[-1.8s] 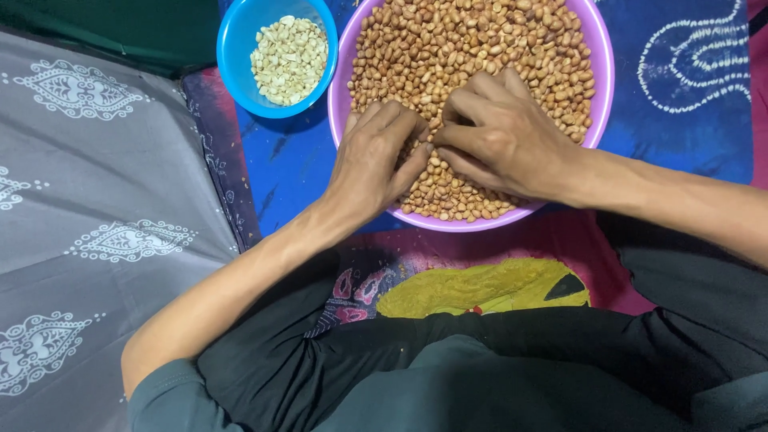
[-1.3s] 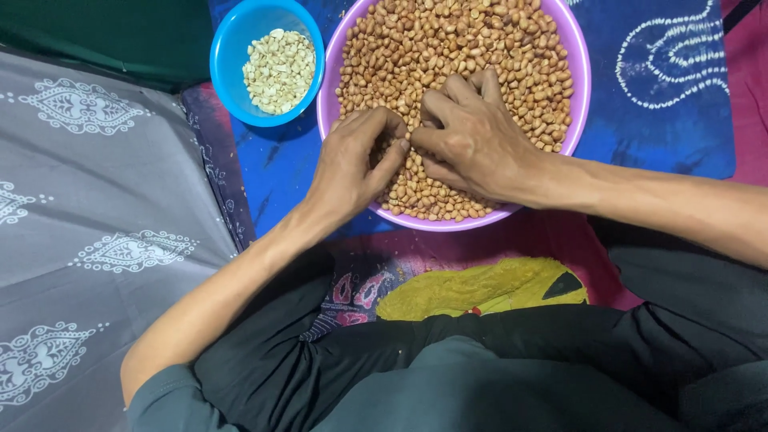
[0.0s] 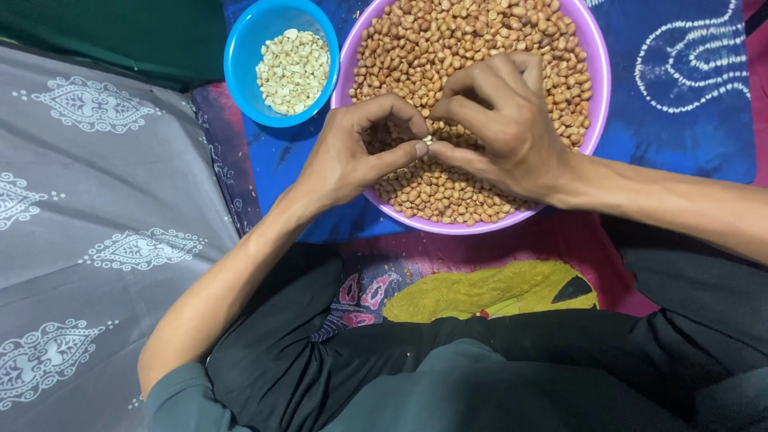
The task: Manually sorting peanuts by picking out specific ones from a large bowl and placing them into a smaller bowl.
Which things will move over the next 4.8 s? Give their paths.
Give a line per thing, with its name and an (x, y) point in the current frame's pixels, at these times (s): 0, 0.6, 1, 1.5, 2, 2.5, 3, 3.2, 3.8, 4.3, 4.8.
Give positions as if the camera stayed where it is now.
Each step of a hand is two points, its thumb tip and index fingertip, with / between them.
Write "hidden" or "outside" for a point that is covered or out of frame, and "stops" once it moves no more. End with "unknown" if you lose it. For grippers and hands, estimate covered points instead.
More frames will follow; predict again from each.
left hand: (420, 152)/(423, 136) (373, 100)/(372, 91) (276, 61)/(280, 51) (360, 140)/(353, 75) (334, 141)/(339, 95) (347, 153)/(366, 121) (346, 149)/(361, 122) (345, 150)/(360, 123) (344, 148)/(359, 123) (352, 147)/(366, 121) (355, 147)/(367, 121)
right hand: (420, 146)/(437, 120) (461, 104)/(474, 74) (496, 86)/(499, 71) (481, 93)/(487, 80) (401, 211)/(379, 200) (424, 175)/(425, 159) (399, 193)/(373, 186) (401, 207)/(389, 197) (399, 199)/(390, 189) (395, 198)/(387, 190) (389, 201)/(386, 192)

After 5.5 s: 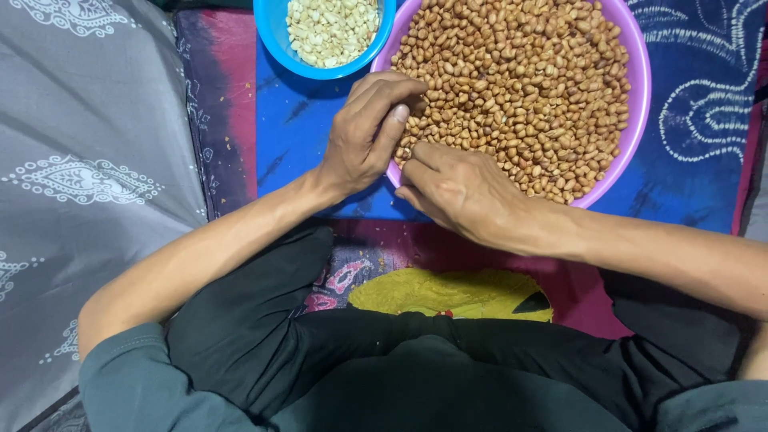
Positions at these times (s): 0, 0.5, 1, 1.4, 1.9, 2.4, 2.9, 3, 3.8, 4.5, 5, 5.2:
left hand: (406, 110)/(423, 88) (407, 111)/(422, 93) (513, 123)/(523, 113) (497, 127)/(505, 109) (457, 69)/(448, 60) outside outside outside (479, 80)/(484, 57) (337, 31)/(350, 29) (389, 150)/(390, 142) (399, 153)/(392, 147)
right hand: (407, 187)/(416, 184) (416, 198)/(417, 196) (440, 195)/(442, 190) (476, 190)/(495, 191) (577, 79)/(579, 83) (578, 69)/(579, 74) (580, 65)/(579, 70) (574, 66)/(575, 72) (491, 69)/(503, 64) (556, 63)/(563, 57) (555, 66)/(562, 65) (553, 66)/(560, 64)

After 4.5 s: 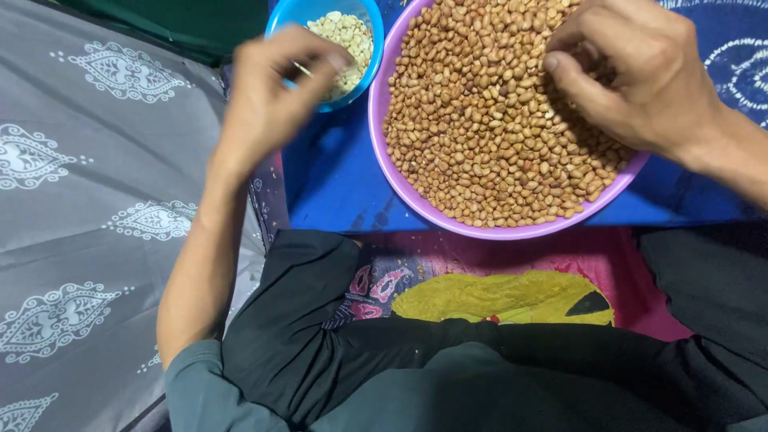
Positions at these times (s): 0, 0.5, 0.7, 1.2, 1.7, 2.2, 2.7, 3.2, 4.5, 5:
left hand: (336, 67)/(348, 63) (403, 163)/(402, 156) (412, 165)/(405, 160) (410, 163)/(411, 149) (410, 163)/(415, 155) (404, 164)/(410, 165) (411, 179)/(413, 169) (391, 109)/(397, 109) (373, 120)/(384, 110) (373, 118)/(384, 109)
right hand: (557, 57)/(563, 50) (560, 59)/(566, 57) (558, 59)/(564, 56) (557, 62)/(564, 57) (559, 62)/(566, 57) (561, 58)/(567, 55) (562, 59)/(566, 55) (493, 105)/(510, 110) (414, 196)/(411, 177) (432, 123)/(446, 128)

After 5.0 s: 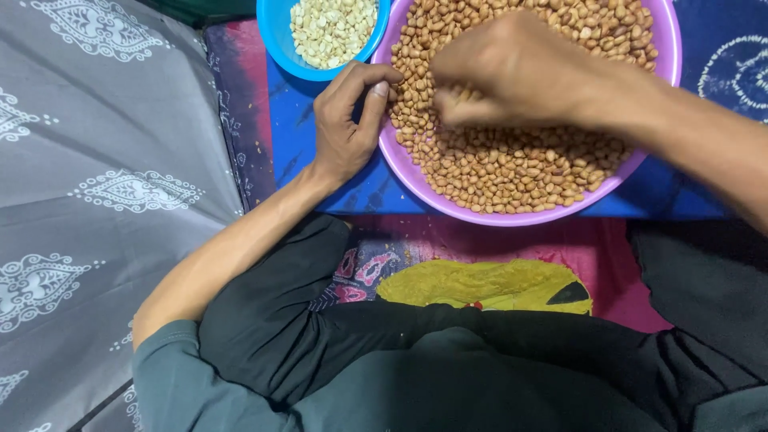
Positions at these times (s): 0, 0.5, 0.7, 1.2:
handful of brown peanuts: (461, 95) (561, 57) (595, 55) (622, 69)
left hand: (384, 86)/(396, 77) (399, 126)/(405, 120) (402, 127)/(396, 124) (397, 131)/(391, 117)
right hand: (445, 95)/(460, 102) (532, 30)/(514, 33) (563, 47)/(534, 37) (588, 48)/(569, 44)

